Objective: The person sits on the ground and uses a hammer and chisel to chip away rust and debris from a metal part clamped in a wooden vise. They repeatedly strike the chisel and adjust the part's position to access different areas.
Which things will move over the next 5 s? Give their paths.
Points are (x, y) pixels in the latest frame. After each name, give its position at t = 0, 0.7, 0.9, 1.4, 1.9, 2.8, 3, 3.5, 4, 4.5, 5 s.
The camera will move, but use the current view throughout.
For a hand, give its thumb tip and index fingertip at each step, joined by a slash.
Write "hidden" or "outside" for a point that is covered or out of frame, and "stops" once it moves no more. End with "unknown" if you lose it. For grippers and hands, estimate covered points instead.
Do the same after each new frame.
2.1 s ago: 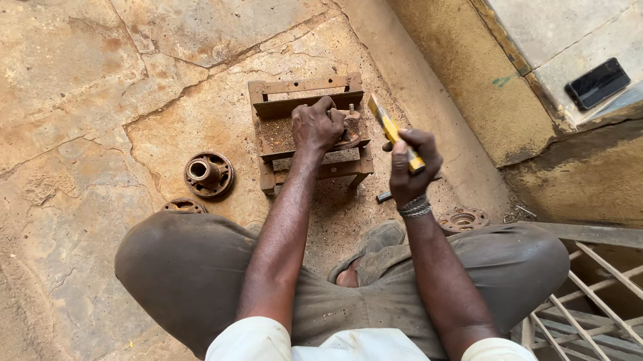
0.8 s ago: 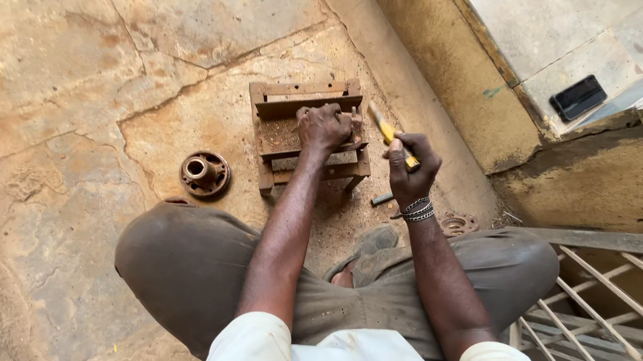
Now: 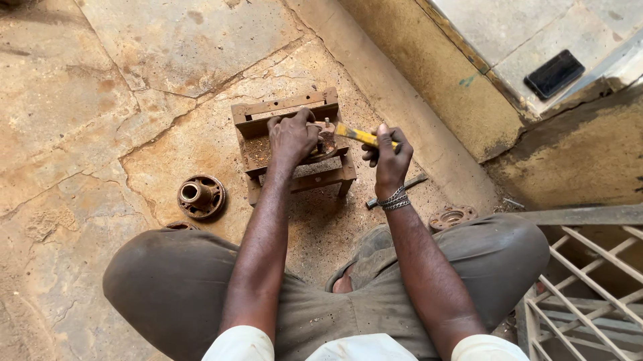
yellow chisel: (362, 137) (379, 126) (380, 126) (360, 128) (351, 137) (356, 143) (326, 150) (345, 142) (338, 147) (328, 157) (328, 158)
rusty flanged metal part with studs: (315, 140) (290, 139) (283, 145) (304, 147) (303, 142) (308, 142) stops
left hand: (310, 126)/(309, 123) (320, 124)/(313, 110) (317, 121)/(308, 110) (287, 112)/(298, 117) (291, 116)/(298, 124) (291, 118)/(295, 127) (289, 122)/(282, 99) (284, 115)/(268, 91) (287, 118)/(276, 94) stops
right hand: (384, 128)/(376, 137) (401, 120)/(391, 124) (400, 121)/(390, 127) (380, 121)/(367, 122) (365, 128)/(360, 133) (354, 140)/(354, 143) (334, 140)/(339, 150) (339, 124)/(348, 140) (327, 136)/(337, 147) (321, 141)/(331, 148) (321, 150)/(333, 153)

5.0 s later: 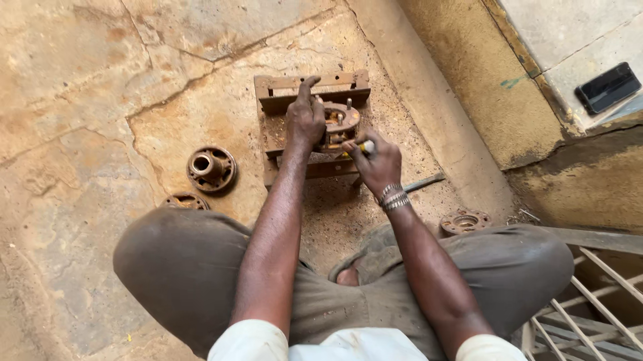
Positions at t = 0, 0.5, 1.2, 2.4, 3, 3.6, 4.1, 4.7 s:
yellow chisel: (356, 149) (378, 134) (375, 132) (375, 137) (376, 137) (369, 137) (369, 139) (376, 142)
right hand: (350, 140)/(361, 144) (378, 122)/(382, 130) (382, 119)/(386, 130) (390, 120)/(389, 134) (406, 121)/(385, 134) (388, 121)/(383, 135) (387, 124)/(386, 137) (395, 124)/(388, 134)

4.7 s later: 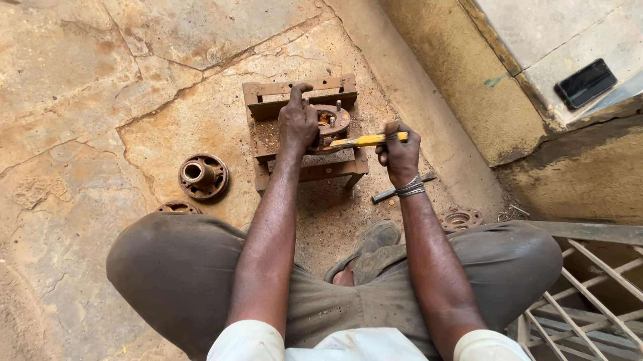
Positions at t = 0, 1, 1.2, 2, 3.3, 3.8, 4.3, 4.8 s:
yellow chisel: (369, 140) (371, 141) (377, 134) (393, 140) (372, 136) (374, 135) (354, 133) (360, 134)
rusty flanged metal part with studs: (325, 127) (328, 129) (328, 127) (318, 126) (315, 135) (323, 136) (327, 136) (326, 131)
left hand: (301, 106)/(304, 86) (306, 109)/(306, 89) (305, 108)/(310, 91) (358, 121)/(347, 104) (297, 103)/(300, 123) (322, 105)/(316, 121) (325, 110)/(318, 124) (327, 108)/(323, 119)
right hand: (387, 122)/(381, 132) (388, 121)/(391, 136) (389, 120)/(392, 130) (399, 122)/(405, 133) (378, 118)/(379, 130) (371, 130)/(376, 125) (357, 125)/(360, 127) (364, 121)/(364, 125)

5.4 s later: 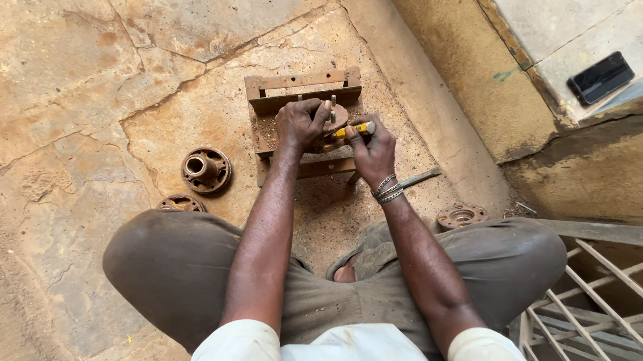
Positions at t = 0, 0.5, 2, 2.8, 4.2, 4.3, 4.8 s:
yellow chisel: (350, 131) (352, 133) (365, 132) (347, 131) (355, 130) (356, 131) (383, 119)
left hand: (330, 105)/(325, 117) (331, 104)/(323, 104) (331, 110)/(322, 107) (333, 105)/(324, 107) (332, 112)/(321, 121) stops
right hand: (355, 127)/(357, 129) (361, 125)/(361, 125) (364, 122)/(367, 121) (350, 129)/(356, 124) (350, 129)/(358, 123) (354, 127)/(359, 124) (390, 112)/(396, 110)

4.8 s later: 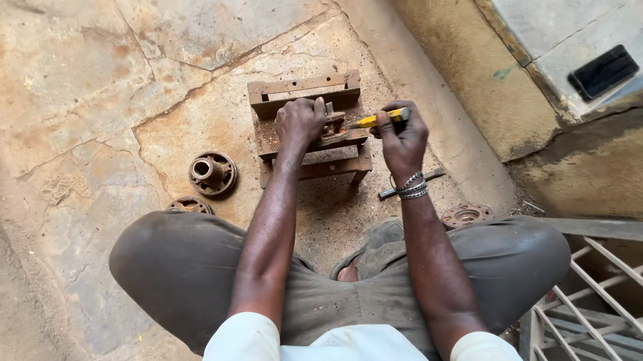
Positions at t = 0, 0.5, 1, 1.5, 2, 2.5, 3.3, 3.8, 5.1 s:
yellow chisel: (375, 120) (366, 119) (357, 130) (383, 122) (355, 130) (375, 124) (348, 131) (375, 122) (377, 117)
left hand: (318, 100)/(313, 121) (319, 98)/(312, 119) (322, 100)/(313, 119) (313, 101)/(308, 114) (313, 103)/(308, 120) (315, 105)/(311, 110) (318, 104)/(313, 110) (309, 112)/(305, 106) (309, 110)/(308, 106)
right hand: (381, 113)/(387, 111) (366, 119)/(374, 116) (365, 125)/(371, 122) (382, 121)/(385, 117) (356, 126)/(361, 121) (373, 128)/(378, 124) (354, 130)/(356, 127) (375, 127)/(377, 121) (376, 120)/(379, 114)

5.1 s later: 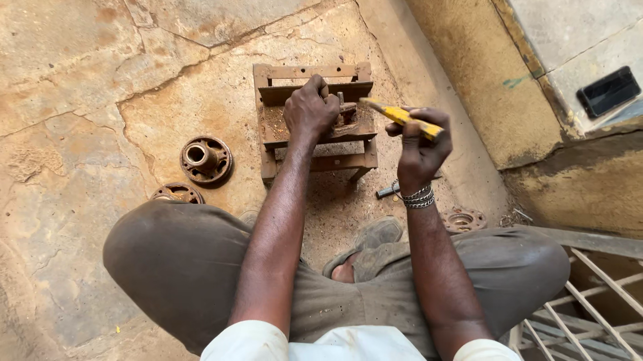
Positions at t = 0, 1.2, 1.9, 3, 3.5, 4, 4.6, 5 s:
yellow chisel: (402, 117) (384, 124) (384, 125) (403, 122) (373, 126) (390, 125) (389, 127) (400, 129)
right hand: (400, 121)/(403, 115) (396, 123)/(400, 121) (389, 121)/(392, 117) (396, 121)/(402, 116) (375, 127)/(381, 124) (378, 126)/(385, 121) (380, 126)/(384, 120) (389, 131)/(392, 125)

